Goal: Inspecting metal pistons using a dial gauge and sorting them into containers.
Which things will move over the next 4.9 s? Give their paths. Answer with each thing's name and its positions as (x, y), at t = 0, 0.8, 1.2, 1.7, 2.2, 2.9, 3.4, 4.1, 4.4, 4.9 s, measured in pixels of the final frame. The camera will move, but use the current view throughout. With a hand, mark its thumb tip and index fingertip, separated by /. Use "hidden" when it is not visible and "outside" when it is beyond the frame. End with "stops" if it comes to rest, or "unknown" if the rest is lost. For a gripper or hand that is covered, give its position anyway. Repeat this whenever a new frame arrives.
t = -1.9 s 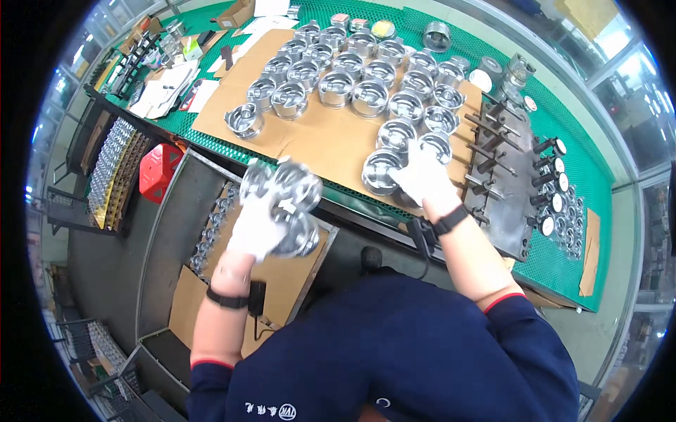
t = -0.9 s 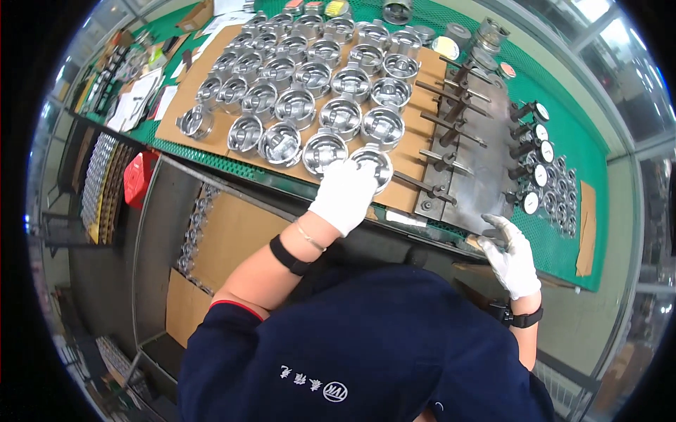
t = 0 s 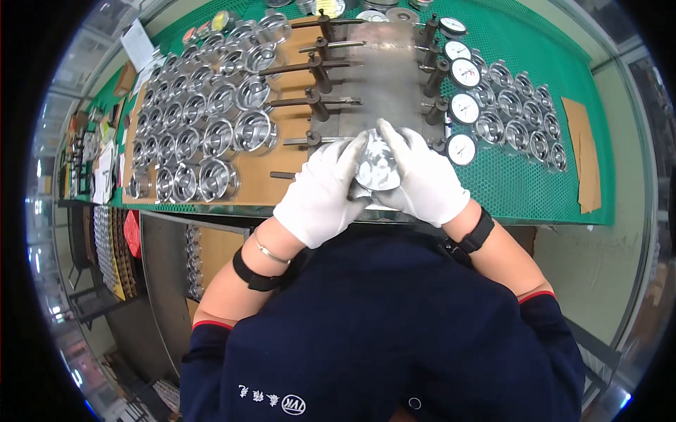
shiny metal piston: (377, 164) (393, 140) (392, 138) (406, 184) (551, 195) (557, 187) stops
shiny metal piston: (217, 179) (217, 179) (217, 179) (217, 179) (211, 179) (361, 179) (384, 159) (393, 137) (396, 136) (533, 177)
left hand: (364, 199)/(366, 137) (387, 173)/(389, 108) (384, 169)/(388, 104) (375, 195)/(382, 164) (213, 204)/(205, 192) (314, 189)/(322, 169) (379, 187)/(384, 124) (390, 171)/(390, 104) (389, 167)/(391, 108) (252, 145)/(245, 127)
right hand: (384, 191)/(387, 124) (397, 196)/(414, 163) (395, 191)/(411, 160) (433, 187)/(445, 143) (551, 199)/(546, 197) (390, 217)/(396, 129) (398, 193)/(410, 129) (396, 197)/(414, 163) (398, 198)/(416, 161) (535, 191)/(533, 186)

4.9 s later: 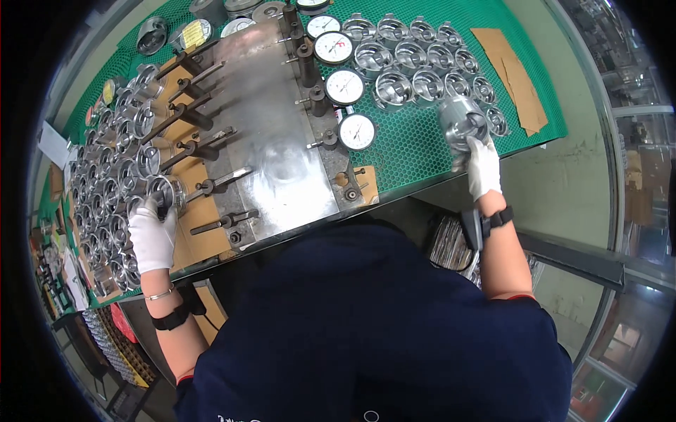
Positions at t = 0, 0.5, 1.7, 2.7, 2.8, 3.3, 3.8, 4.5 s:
shiny metal piston: (164, 196) (167, 222) (284, 154) (285, 156) (311, 186) (443, 127) stops
shiny metal piston: (140, 213) (140, 213) (140, 213) (140, 213) (140, 213) (144, 208) (166, 222) (283, 173)
left hand: (170, 206)/(157, 191) (175, 235)/(165, 235) (291, 188)/(270, 123) (284, 183)/(271, 130) (285, 206)/(281, 161) (154, 231)/(141, 222) (152, 234)/(155, 220) (287, 197)/(267, 138)
right hand: (469, 137)/(466, 131) (473, 131)/(481, 127) (317, 208)/(322, 165) (317, 205)/(325, 151) (334, 194)/(332, 139) (447, 136)/(441, 138) (422, 129)/(427, 102) (312, 200)/(306, 140)

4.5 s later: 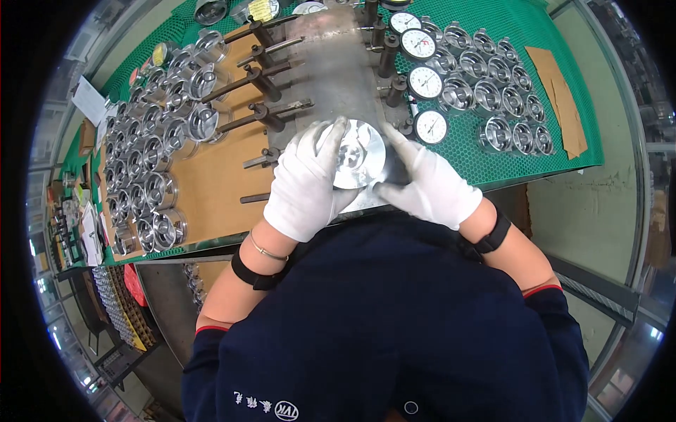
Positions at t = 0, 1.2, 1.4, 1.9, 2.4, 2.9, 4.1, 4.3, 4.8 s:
shiny metal piston: (355, 154) (362, 141) (446, 187) (466, 138) (460, 137) (460, 137) hidden hidden hidden
bunch of metal pistons: hidden hidden hidden (479, 116) (473, 118) (472, 116) (447, 369) (417, 379) (427, 383)
bunch of metal pistons: (449, 49) (449, 49) (449, 49) (449, 49) (449, 49) (449, 49) (421, 21) (412, 36) (411, 53)
left hand: (351, 179)/(346, 117) (352, 168)/(350, 112) (349, 212)/(375, 144) (318, 187)/(336, 145) (357, 201)/(362, 163) (330, 224)/(334, 187) (436, 36)/(453, 24) (426, 41)/(426, 34) (428, 56)/(424, 50)
right hand: (379, 185)/(380, 126) (380, 191)/(396, 139) (465, 178)/(475, 129) (469, 149)/(459, 152) (469, 123)/(461, 110) (466, 123)/(465, 112) (444, 368)/(444, 371) (421, 378)/(416, 382) (429, 383)/(425, 384)

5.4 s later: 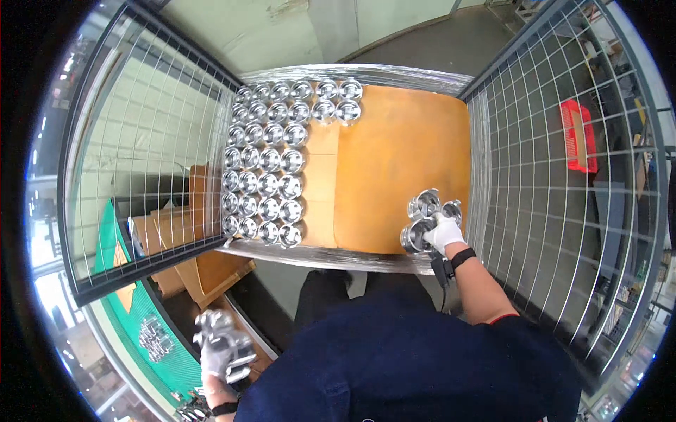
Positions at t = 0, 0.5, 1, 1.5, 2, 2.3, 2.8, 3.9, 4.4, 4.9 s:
bunch of metal pistons: (431, 223) (433, 240) (442, 209) (438, 114) (432, 111) stops
bunch of metal pistons: (224, 343) (378, 158) (383, 106) (388, 103) stops
left hand: (232, 344)/(219, 331) (383, 171)/(378, 152) (389, 118)/(386, 103) (393, 125)/(387, 100) (360, 230)/(357, 209) (358, 235)/(352, 214) (318, 285)/(306, 260) (265, 393)/(258, 394) (258, 392)/(259, 396) (179, 366)/(172, 366)
right hand: (426, 234)/(434, 218) (428, 252)/(433, 240) (437, 224)/(442, 209) (433, 122)/(436, 111) (430, 116)/(428, 111) (428, 119)/(435, 101) (411, 257)/(409, 247) (163, 340)/(157, 339) (165, 330)/(164, 329) (166, 334)/(164, 330)

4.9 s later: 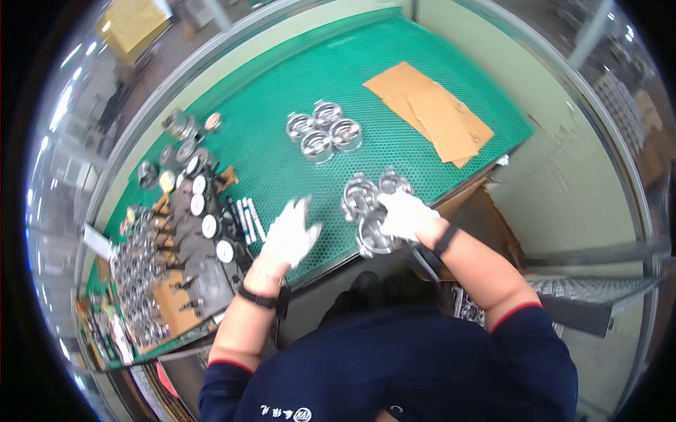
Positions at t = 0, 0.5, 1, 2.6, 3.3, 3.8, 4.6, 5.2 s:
bunch of metal pistons: (378, 213) (459, 354) (453, 418) (509, 364) (509, 364) (509, 364) hidden hidden
bunch of metal pistons: (323, 130) (330, 125) (309, 144) (475, 372) (480, 373) (480, 373) hidden hidden
left hand: (317, 226)/(306, 197) (345, 129)/(353, 118) (323, 136)/(324, 115) (466, 376)/(470, 374) (432, 385)/(447, 377) (299, 381)/(300, 365) (201, 361)/(185, 352) (168, 334)/(170, 329)
right hand: (385, 225)/(381, 208) (441, 363)/(455, 347) (446, 419)/(454, 417) outside (437, 421)/(448, 418) (434, 411)/(440, 406) (342, 310)/(339, 295) (243, 303)/(237, 287)

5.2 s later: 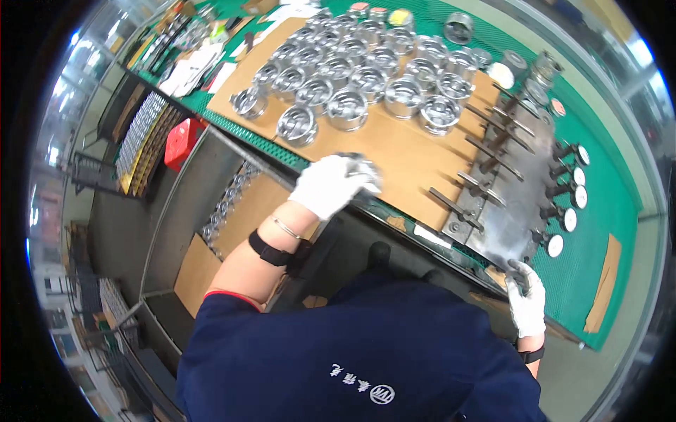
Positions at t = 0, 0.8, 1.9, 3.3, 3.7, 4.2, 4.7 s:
shiny metal piston: (357, 176) (523, 231) (528, 217) (577, 271) (583, 278) (563, 225) (567, 185)
bunch of metal pistons: hidden (360, 100) (360, 100) (316, 103) (345, 147) (367, 141) (362, 146)
left hand: (371, 182)/(366, 173) (501, 248)/(530, 211) (507, 237)/(537, 195) (332, 104)/(307, 101) (353, 152)/(353, 130) (384, 180)/(382, 149) (377, 180)/(361, 173)
right hand: (507, 283)/(513, 264) (514, 250)/(542, 212) (508, 259)/(518, 237) (572, 290)/(572, 282) (578, 293)/(577, 287) (557, 236)/(555, 231) (580, 205)/(575, 201)

